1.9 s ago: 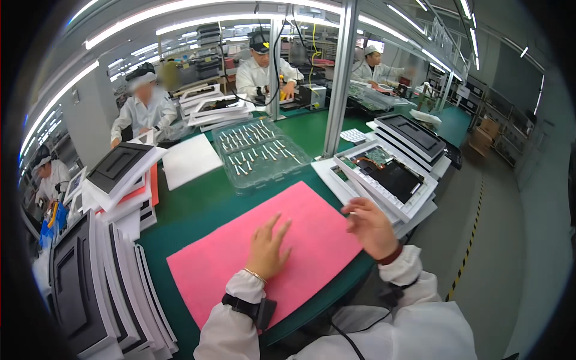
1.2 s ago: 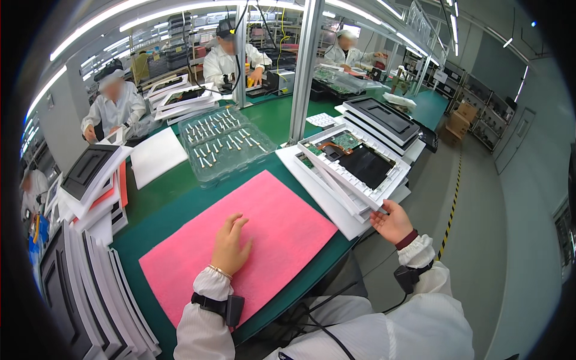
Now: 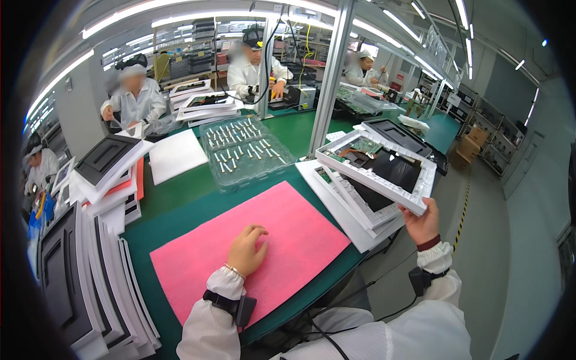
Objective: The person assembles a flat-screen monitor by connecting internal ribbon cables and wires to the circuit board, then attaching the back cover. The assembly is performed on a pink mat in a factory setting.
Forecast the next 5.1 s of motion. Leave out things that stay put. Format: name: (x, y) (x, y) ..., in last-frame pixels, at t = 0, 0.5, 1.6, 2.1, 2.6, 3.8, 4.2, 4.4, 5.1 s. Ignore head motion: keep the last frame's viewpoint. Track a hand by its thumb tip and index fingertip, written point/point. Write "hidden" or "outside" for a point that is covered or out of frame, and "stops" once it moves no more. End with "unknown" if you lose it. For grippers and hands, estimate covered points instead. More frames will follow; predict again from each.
white-framed monitor panel with circuit boards: (378, 166) (319, 227) (251, 252) stops
left hand: (265, 242)/(266, 234) (256, 240)/(252, 227) (195, 279)/(206, 274) (184, 247)/(189, 250) (164, 250)/(170, 258) (164, 259)/(168, 267) (164, 259)/(169, 267) unknown
right hand: (426, 197)/(412, 193) (416, 251)/(391, 231) (320, 235)/(318, 236) (329, 231)/(326, 232) (359, 163)/(360, 167) (291, 162)/(299, 149) (294, 162)/(300, 155) stops

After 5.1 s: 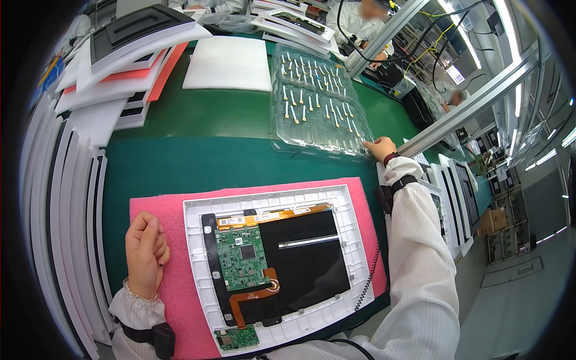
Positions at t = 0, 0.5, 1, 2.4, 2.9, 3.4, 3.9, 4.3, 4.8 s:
short white ribbon cable with blue tip: (364, 141) (364, 142) (365, 144) hidden hidden (393, 309) stops
right hand: (363, 144)/(374, 146) (362, 145)/(372, 147) (369, 143)/(374, 143) (411, 336)/(407, 334) (445, 357)/(443, 355) (382, 278)/(381, 273) (379, 280)/(378, 277) stops

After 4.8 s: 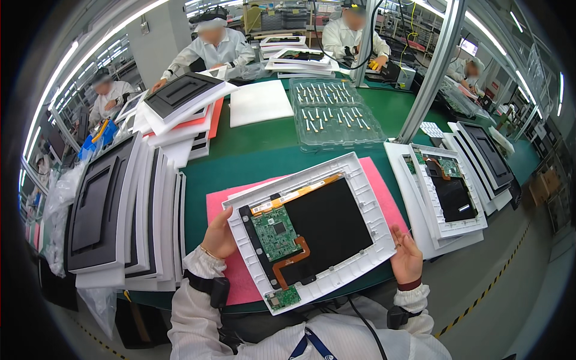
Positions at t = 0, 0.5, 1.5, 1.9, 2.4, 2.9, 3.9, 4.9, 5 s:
white-framed monitor panel with circuit boards: (311, 231) (312, 237) (301, 224) (308, 224) stops
short white ribbon cable with blue tip: (398, 245) hidden hidden hidden (398, 244) (378, 251) (327, 264) stops
left hand: (227, 208)/(247, 202) (230, 202)/(250, 202) (250, 269)/(257, 248) (259, 274)/(275, 264) (279, 284)/(283, 275) (299, 254)/(309, 240) (298, 262)/(310, 252) (301, 267)/(316, 249) (299, 265)/(314, 248)
right hand: (407, 236)/(402, 234) (411, 234)/(402, 228) (404, 233)/(393, 225) (405, 238)/(404, 236) (406, 240)/(404, 239) (382, 261)/(382, 258) (334, 262)/(333, 257) stops

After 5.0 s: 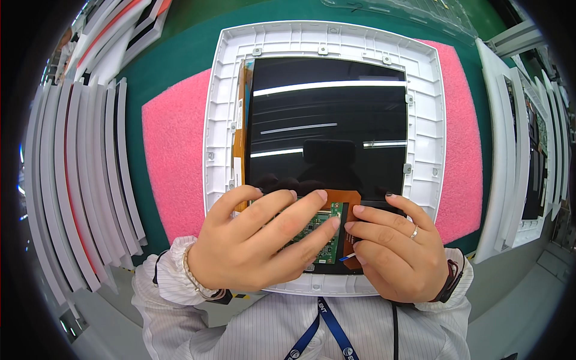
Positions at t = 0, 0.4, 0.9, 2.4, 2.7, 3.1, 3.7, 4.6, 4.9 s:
short white ribbon cable with blue tip: (348, 256) (349, 256) (352, 255) (384, 200) (365, 203) (353, 206) (356, 212) stops
left hand: (297, 243)/(330, 223) (297, 244)/(328, 221) (300, 244)/(326, 218) (312, 229)/(331, 207) (302, 232)/(326, 211) (296, 231)/(329, 205) (290, 234)/(333, 206) stops
right hand: (362, 255)/(360, 247) (362, 256)/(361, 247) (364, 252)/(362, 247) (390, 205)/(386, 209) (373, 206)/(373, 213) (364, 209)/(371, 218) (370, 214)/(376, 226) stops

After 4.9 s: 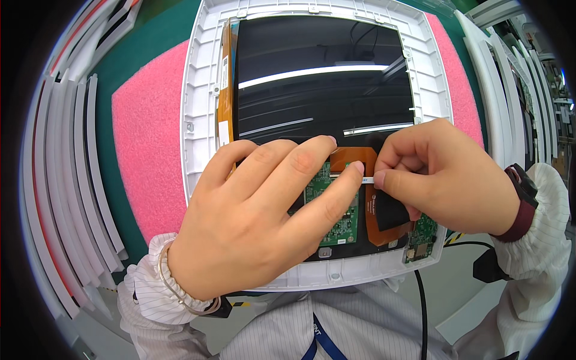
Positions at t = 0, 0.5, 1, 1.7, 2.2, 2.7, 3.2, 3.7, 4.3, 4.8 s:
short white ribbon cable with blue tip: (368, 180) (366, 180) (374, 198) (340, 218) (339, 205) (338, 193) (336, 200) (331, 199) (334, 193) (334, 198)
left hand: (295, 217)/(349, 173) (303, 219)/(342, 174) (314, 226)/(339, 176) (321, 236)/(328, 225) (317, 220)/(325, 211) (323, 215)/(329, 206) (323, 215)/(328, 207) (317, 210)/(321, 200) (316, 208)/(320, 197) (316, 214)/(327, 201)
right hand: (381, 181)/(393, 193) (381, 181)/(391, 192) (399, 201)/(400, 196) (368, 230)/(360, 221) (347, 219)/(350, 205) (343, 207)/(341, 191) (338, 203)/(339, 193) (345, 220)/(348, 201) (347, 211)/(353, 199) (350, 222)/(348, 214)

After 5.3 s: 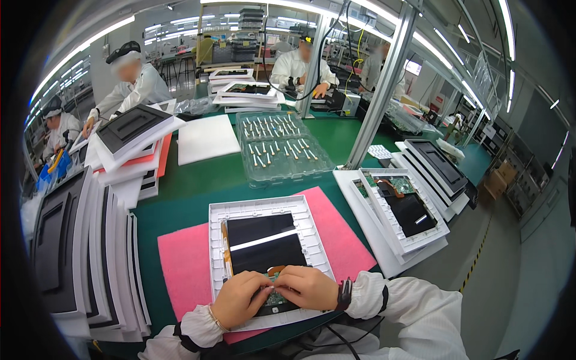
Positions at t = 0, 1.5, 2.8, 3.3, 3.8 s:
short white ribbon cable with blue tip: (273, 285) (279, 285) (290, 277) stops
left hand: (267, 291)/(270, 285) (267, 291)/(268, 282) (272, 304)/(275, 280) (272, 303)/(275, 281) unknown
right hand: (280, 291)/(279, 284) (281, 285)/(281, 285) (294, 280)/(293, 275) stops

